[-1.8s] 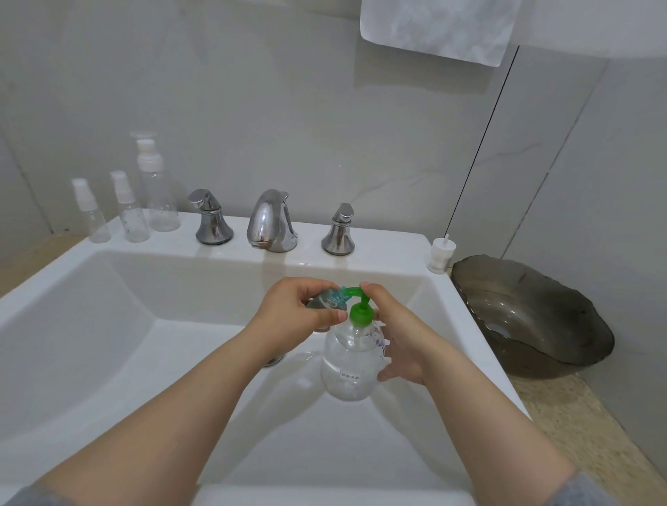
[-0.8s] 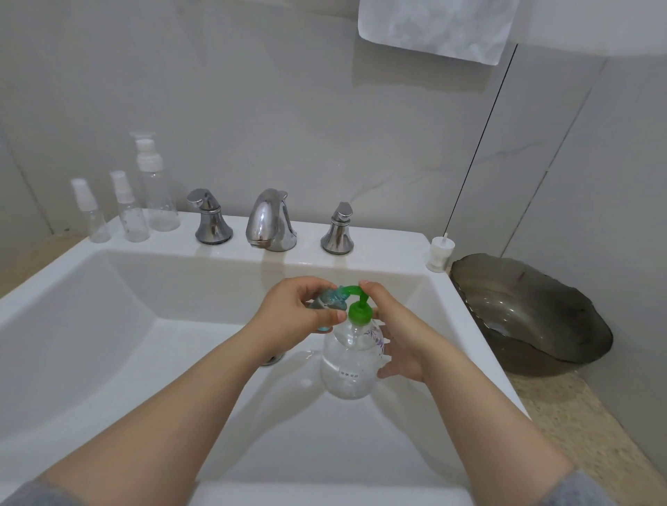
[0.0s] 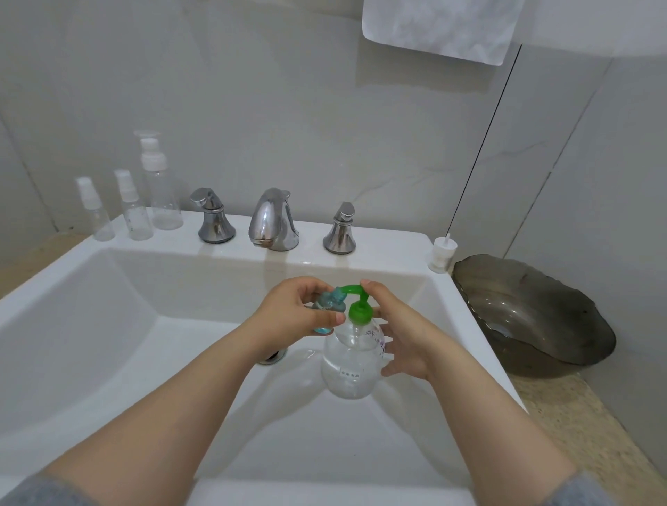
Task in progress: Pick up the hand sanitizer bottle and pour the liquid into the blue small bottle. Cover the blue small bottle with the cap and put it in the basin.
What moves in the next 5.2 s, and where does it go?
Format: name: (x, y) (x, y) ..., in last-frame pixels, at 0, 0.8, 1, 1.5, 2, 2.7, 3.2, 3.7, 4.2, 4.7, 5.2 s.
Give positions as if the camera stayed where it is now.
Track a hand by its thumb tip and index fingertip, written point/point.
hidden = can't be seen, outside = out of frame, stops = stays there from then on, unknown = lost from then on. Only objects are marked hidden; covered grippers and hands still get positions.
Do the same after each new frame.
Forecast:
small blue bottle: (327, 308) (318, 278) (321, 280) (322, 279) (319, 275) (320, 275) (321, 279) (318, 278) (316, 279) (325, 265) (331, 263)
wide white pump cap with clear cover: (443, 254) (443, 254) (443, 254) (436, 244) (360, 240) (346, 252) (347, 256) (346, 256) (350, 264) (365, 251) (375, 234)
left hand: (342, 320)/(338, 298) (334, 291)/(319, 268) (336, 293)/(322, 270) (337, 290)/(322, 267) (335, 287)/(324, 265) (343, 287)/(341, 259) (342, 293)/(337, 263) (338, 291)/(335, 263) (339, 292)/(332, 259) (333, 269)/(332, 255) (322, 247)/(341, 259)
right hand: (361, 285)/(350, 312) (450, 260)/(472, 263) (438, 252)/(458, 264) (428, 247)/(434, 248) (357, 243)/(361, 221) (338, 252)/(340, 224) (343, 246)/(352, 233) (351, 261)/(359, 220) (347, 263)/(345, 245) (352, 264)/(361, 244) (365, 249)/(368, 220)

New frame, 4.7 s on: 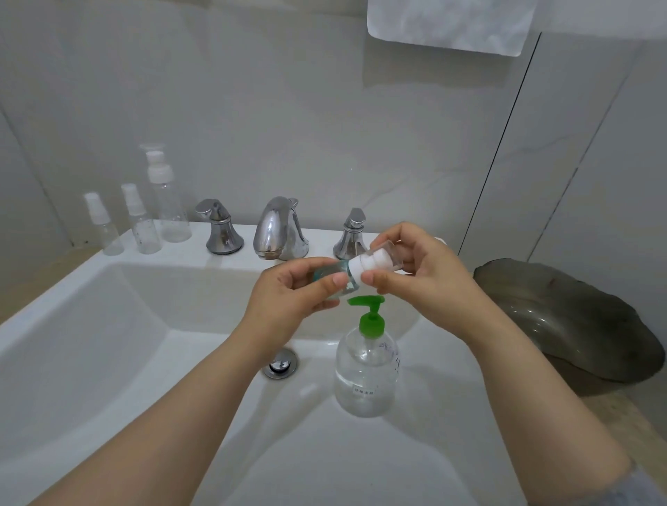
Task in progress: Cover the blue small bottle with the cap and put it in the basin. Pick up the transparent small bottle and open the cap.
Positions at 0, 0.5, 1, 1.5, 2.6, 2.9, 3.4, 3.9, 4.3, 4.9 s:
small blue bottle: (333, 279) (340, 277) (339, 284) (338, 286) (361, 267) (476, 257) (516, 307) (511, 326) stops
wide white pump cap with clear cover: (376, 262) (387, 244) (374, 255) (372, 262) (387, 232) (490, 219) (528, 288) (517, 306) stops
left hand: (343, 281)/(342, 265) (331, 258)/(352, 270) (337, 262)/(355, 275) (340, 266)/(356, 277) (352, 262)/(367, 269) (353, 272)/(355, 264) (353, 285)/(355, 270) (353, 288)/(354, 278) (343, 280)/(343, 272) (198, 269)/(194, 259)
right hand: (363, 274)/(372, 253) (376, 259)/(379, 228) (362, 260)/(372, 221) (379, 243)/(396, 210) (383, 234)/(380, 235) (473, 226)/(490, 222) (513, 297)/(527, 290) (506, 317)/(516, 302) (417, 251)/(435, 225) (282, 259)/(285, 240)

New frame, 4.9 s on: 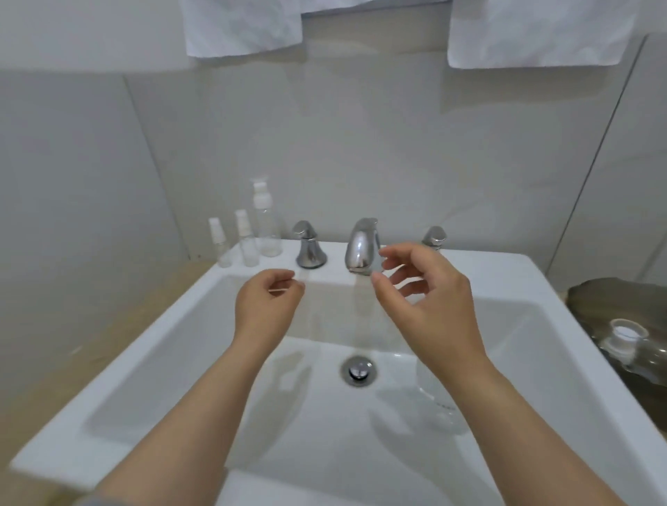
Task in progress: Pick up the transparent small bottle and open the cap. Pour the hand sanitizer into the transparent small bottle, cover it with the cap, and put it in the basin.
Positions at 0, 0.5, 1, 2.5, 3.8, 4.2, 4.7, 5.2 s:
small transparent bottle: (222, 255) (222, 255) (222, 252) (395, 321) (404, 321) (404, 331) (411, 326) (414, 331)
narrow white spray cap: (217, 230) (217, 230) (216, 228) (445, 312) (490, 302) (508, 275) (485, 270) (482, 272)
left hand: (297, 280)/(293, 272) (223, 254)/(199, 250) (227, 250)/(223, 249) (425, 333)/(412, 318) (425, 333)/(414, 319) (418, 345)/(404, 336) (424, 340)/(410, 330) (430, 341)/(417, 331)
right hand: (376, 274)/(378, 257) (321, 267)/(322, 254) (326, 267)/(324, 252) (438, 328)/(441, 300) (476, 313)/(469, 287) (501, 279)/(511, 266) (482, 271)/(486, 257) (496, 280)/(509, 259)

